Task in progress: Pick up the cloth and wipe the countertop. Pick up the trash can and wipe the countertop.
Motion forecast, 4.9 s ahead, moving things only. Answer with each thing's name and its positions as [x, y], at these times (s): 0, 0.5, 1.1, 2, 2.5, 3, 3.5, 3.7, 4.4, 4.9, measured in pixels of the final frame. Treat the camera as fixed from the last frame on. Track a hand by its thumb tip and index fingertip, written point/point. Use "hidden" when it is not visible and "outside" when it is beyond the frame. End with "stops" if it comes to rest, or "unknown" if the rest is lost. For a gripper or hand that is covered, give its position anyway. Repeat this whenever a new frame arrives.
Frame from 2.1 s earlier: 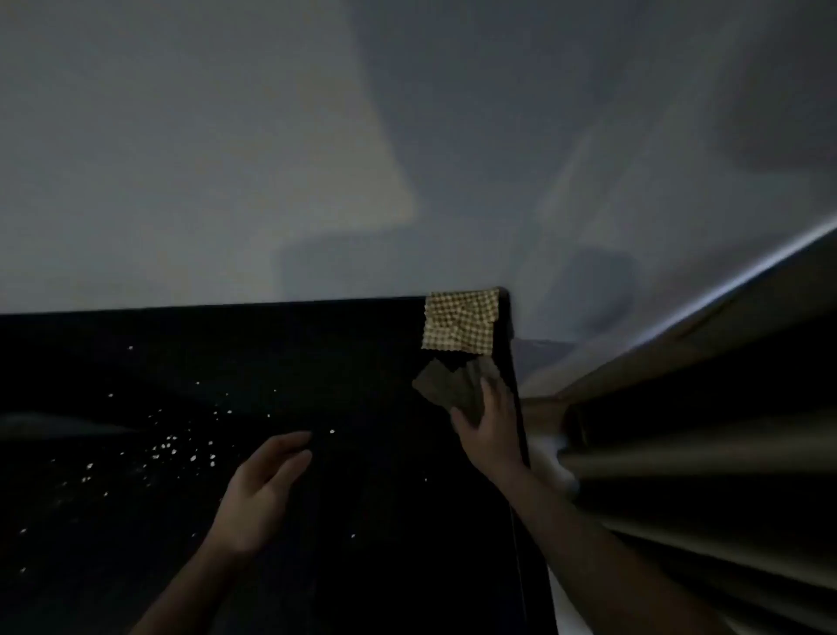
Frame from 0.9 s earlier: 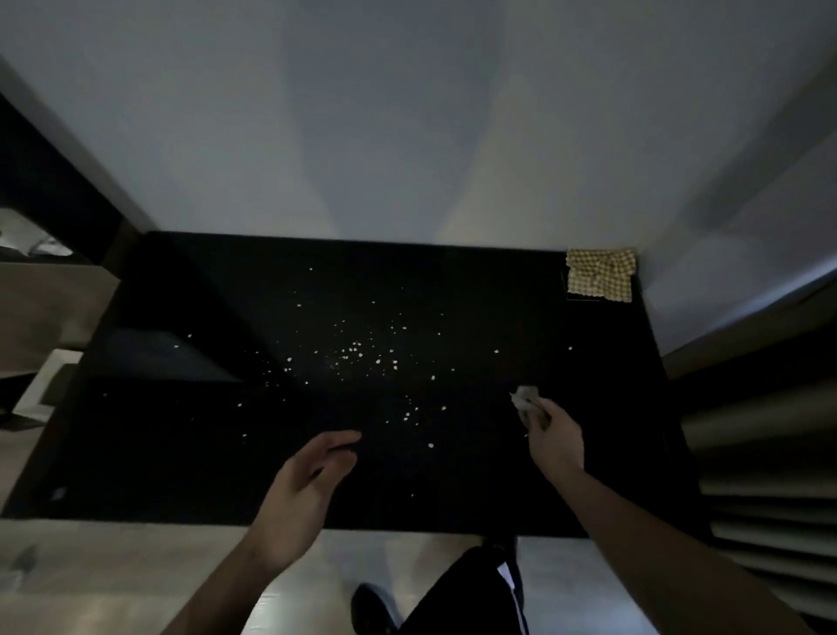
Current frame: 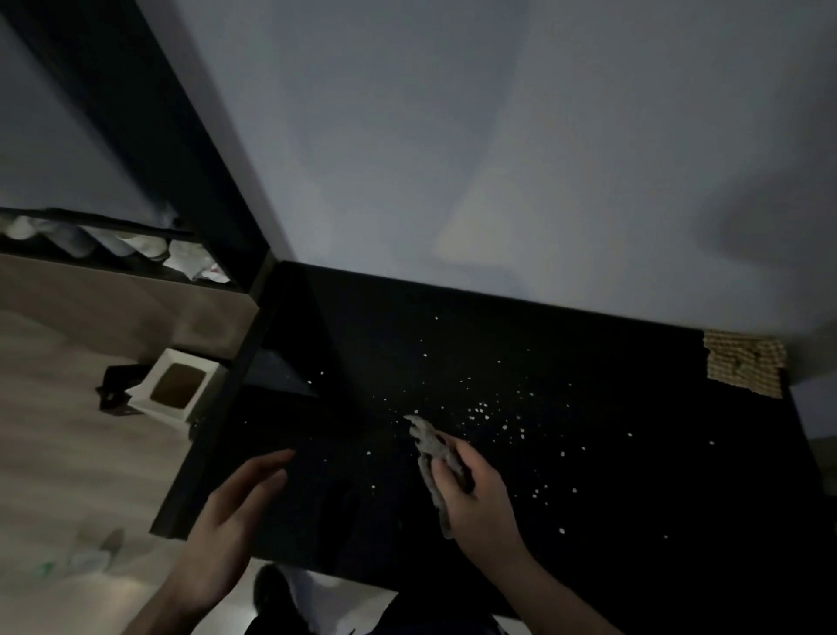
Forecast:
gray cloth: [435, 461] [284, 486] [218, 472] [300, 367] [290, 364] [297, 366] [311, 364] [265, 385] [237, 404] [244, 408]
black trash can: hidden [212, 409] [212, 409] [212, 409] [244, 415] [219, 411] [174, 418] [154, 431] [94, 521] [76, 574]
left hand: [287, 473]/[305, 457] [160, 443]/[177, 432] [116, 424]/[135, 423] [193, 418]/[185, 425] [228, 427]/[222, 427] [196, 424]/[192, 426] [145, 421]/[148, 418] [126, 434]/[125, 435] [69, 521]/[70, 521] [61, 561]/[68, 557]
right hand: [437, 459]/[430, 434] [283, 487]/[287, 464] [214, 478]/[229, 453] [281, 380]/[300, 364] [276, 377]/[294, 358] [281, 381]/[295, 362] [300, 375]/[325, 358] [263, 402]/[275, 379] [237, 423]/[242, 400] [240, 424]/[252, 403]

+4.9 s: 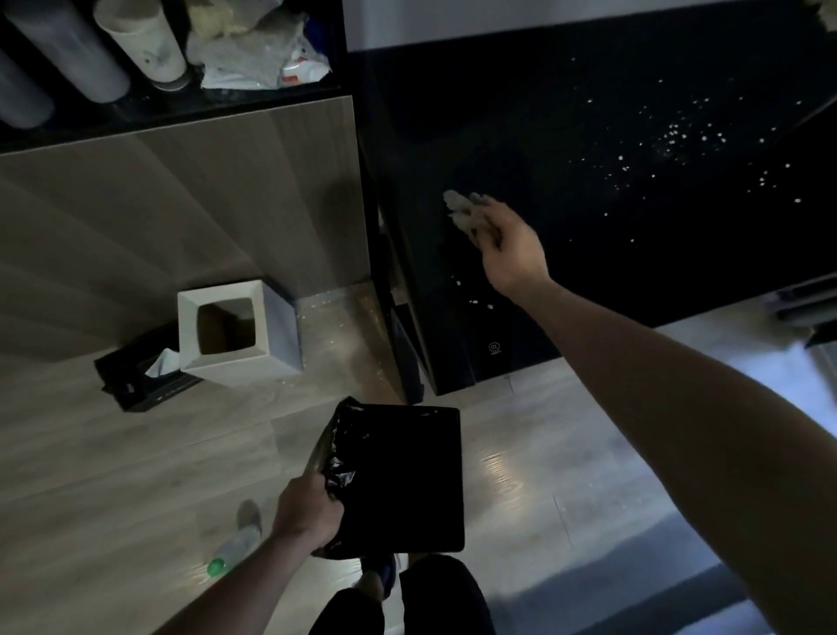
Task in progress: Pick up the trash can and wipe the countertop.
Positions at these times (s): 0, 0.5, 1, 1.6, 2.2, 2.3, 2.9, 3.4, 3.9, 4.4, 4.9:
gray cloth: [467, 216] [478, 266] [470, 224] [480, 322] [553, 211] [549, 206] [509, 378] [492, 269] [534, 259] [505, 132] [554, 321]
black trash can: [390, 478] [450, 484] [504, 457] [515, 442] [521, 439] [521, 438] [513, 449] [517, 439] [525, 433] [557, 418] [589, 411]
left hand: [328, 495]/[323, 493] [390, 507]/[384, 504] [451, 496]/[442, 496] [463, 479]/[455, 482] [465, 475]/[458, 478] [464, 472]/[458, 475] [454, 475]/[451, 479] [456, 463]/[453, 469] [467, 458]/[459, 461] [502, 454]/[497, 460] [535, 446]/[534, 454]
right hand: [479, 233]/[469, 209] [498, 287]/[479, 259] [477, 250]/[462, 229] [512, 337]/[484, 326] [568, 239]/[552, 209] [557, 229]/[541, 205] [541, 387]/[510, 376] [511, 296]/[484, 275] [556, 278]/[534, 261] [504, 156]/[490, 138] [582, 336]/[554, 326]

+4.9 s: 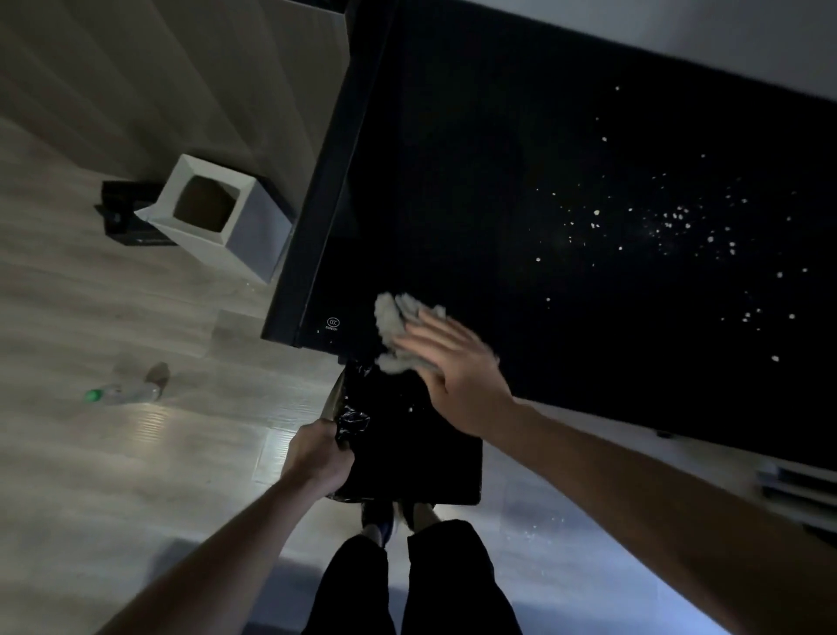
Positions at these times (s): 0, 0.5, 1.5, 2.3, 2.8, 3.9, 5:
gray cloth: [403, 330] [548, 235] [549, 204] [451, 399] [589, 227] [495, 297] [315, 333]
black trash can: [407, 439] [414, 442] [446, 445] [450, 467] [463, 443] [461, 446] [366, 450]
left hand: [341, 441]/[337, 448] [344, 441]/[341, 451] [379, 445]/[373, 457] [389, 452]/[386, 461] [392, 438]/[390, 451] [392, 447]/[389, 459] [297, 467]/[292, 470]
right hand: [422, 360]/[400, 334] [551, 264]/[547, 236] [554, 228]/[549, 201] [484, 421]/[456, 398] [586, 262]/[577, 229] [501, 338]/[494, 297] [351, 362]/[315, 334]

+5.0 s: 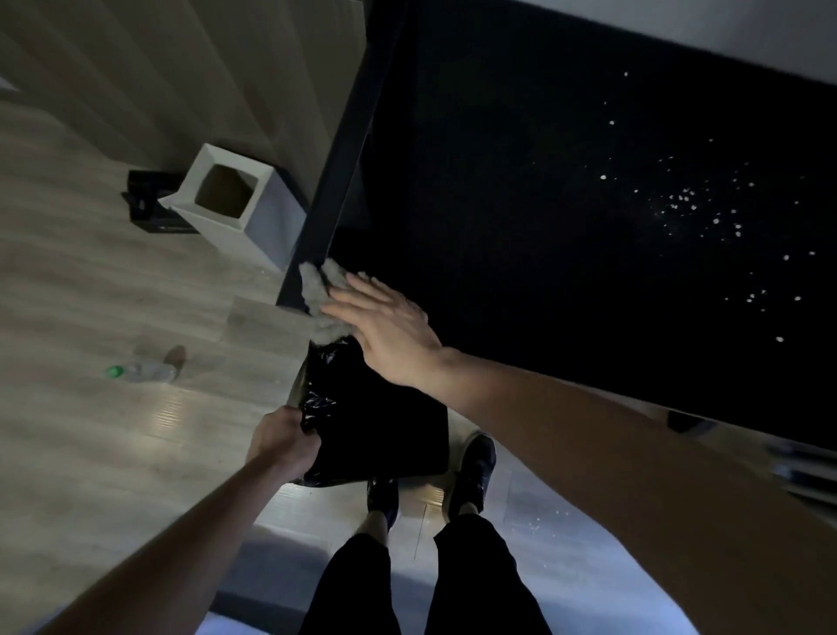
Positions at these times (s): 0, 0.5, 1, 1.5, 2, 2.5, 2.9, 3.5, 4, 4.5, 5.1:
gray cloth: [327, 300] [454, 337] [641, 162] [552, 251] [557, 309] [647, 85] [630, 71] [512, 269] [555, 186] [531, 359] [499, 257]
black trash can: [373, 419] [410, 417] [479, 420] [507, 421] [507, 422] [496, 409] [490, 410] [511, 408] [509, 425] [507, 430] [505, 422]
left hand: [307, 430]/[302, 434] [342, 422]/[335, 428] [413, 404]/[409, 412] [440, 411]/[438, 420] [444, 414]/[442, 420] [430, 394]/[429, 405] [424, 391]/[423, 400] [445, 389]/[447, 398] [447, 416]/[442, 422] [451, 408]/[449, 417] [437, 407]/[435, 417]
right hand: [360, 328]/[327, 300] [481, 363]/[458, 330] [647, 192]/[642, 158] [566, 294]/[543, 258] [573, 338]/[560, 299] [646, 116]/[648, 83] [622, 104]/[617, 73] [541, 298]/[510, 271] [558, 216]/[546, 186] [559, 387]/[531, 360] [515, 292]/[496, 260]

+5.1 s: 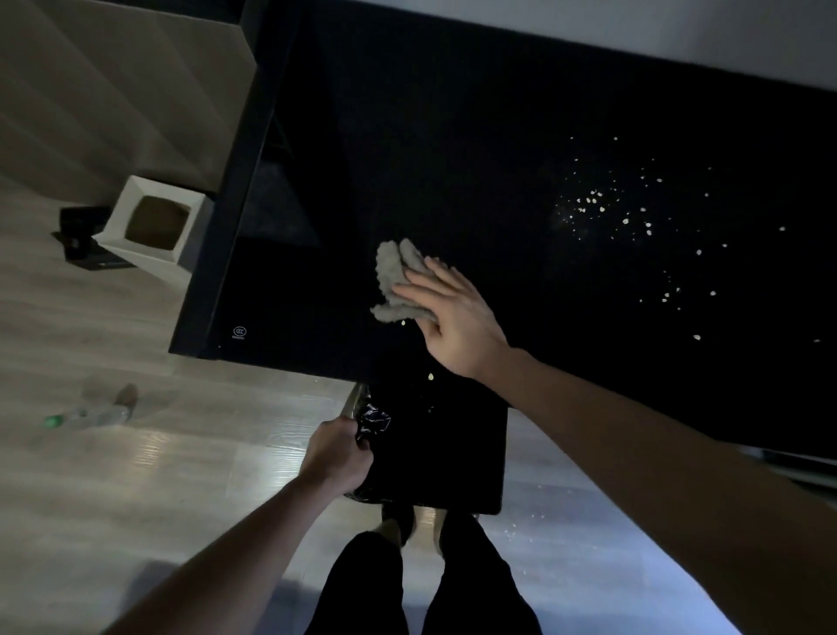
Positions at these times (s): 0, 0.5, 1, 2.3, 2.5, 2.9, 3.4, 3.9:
gray cloth: [400, 280] [473, 412] [590, 206] [643, 130] [629, 134] [525, 294] [578, 158] [528, 155]
black trash can: [429, 449] [444, 468] [510, 461] [555, 461] [550, 460] [547, 462] [541, 460] [525, 454]
left hand: [358, 440]/[354, 452] [380, 456]/[374, 469] [443, 465]/[440, 475] [484, 458]/[486, 472] [480, 456]/[481, 468] [481, 462]/[480, 471] [475, 460]/[473, 474] [458, 452]/[458, 466]
right hand: [421, 315]/[398, 284] [506, 429]/[477, 409] [599, 233]/[585, 203] [645, 161]/[634, 128] [624, 174]/[615, 141] [565, 326]/[527, 302] [589, 194]/[579, 154] [549, 190]/[525, 163]

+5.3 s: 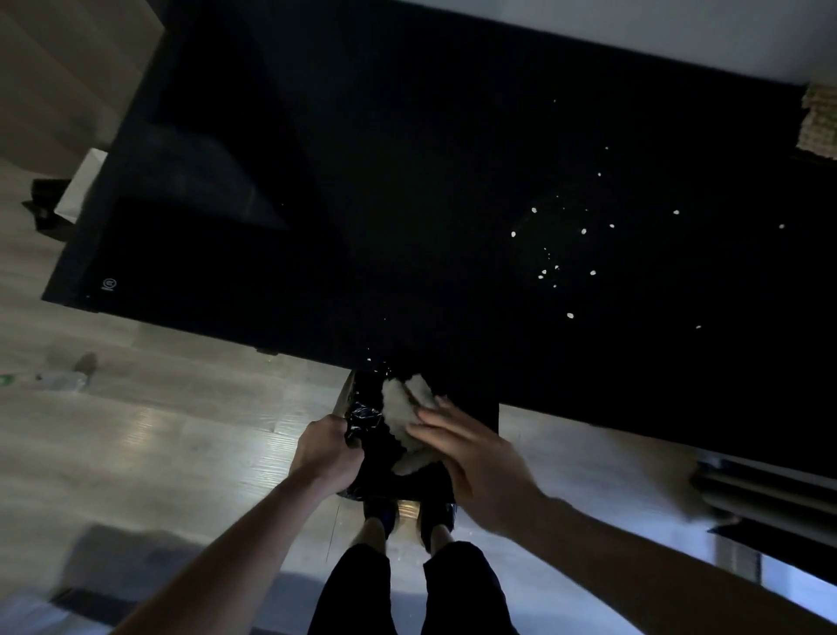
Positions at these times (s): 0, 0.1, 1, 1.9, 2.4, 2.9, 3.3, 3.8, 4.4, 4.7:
gray cloth: [412, 419] [410, 406] [440, 424] [475, 415] [726, 300] [544, 346] [490, 371] [455, 410] [550, 189] [488, 277]
black trash can: [408, 452] [408, 459] [417, 463] [457, 473] [479, 461] [480, 463] [461, 458] [443, 465] [458, 451] [455, 448]
left hand: [350, 439]/[348, 451] [349, 441]/[347, 452] [354, 451]/[348, 466] [396, 456]/[392, 471] [409, 451]/[403, 464] [408, 459]/[402, 470] [391, 452]/[387, 468] [383, 451]/[377, 464] [385, 439]/[381, 451] [384, 435]/[379, 449]
right hand: [443, 448]/[409, 418] [444, 430]/[408, 400] [481, 438]/[441, 420] [505, 445]/[469, 415] [723, 338]/[718, 303] [559, 394]/[534, 350] [525, 409]/[494, 371] [493, 441]/[452, 411] [560, 221]/[546, 186] [511, 319]/[487, 285]

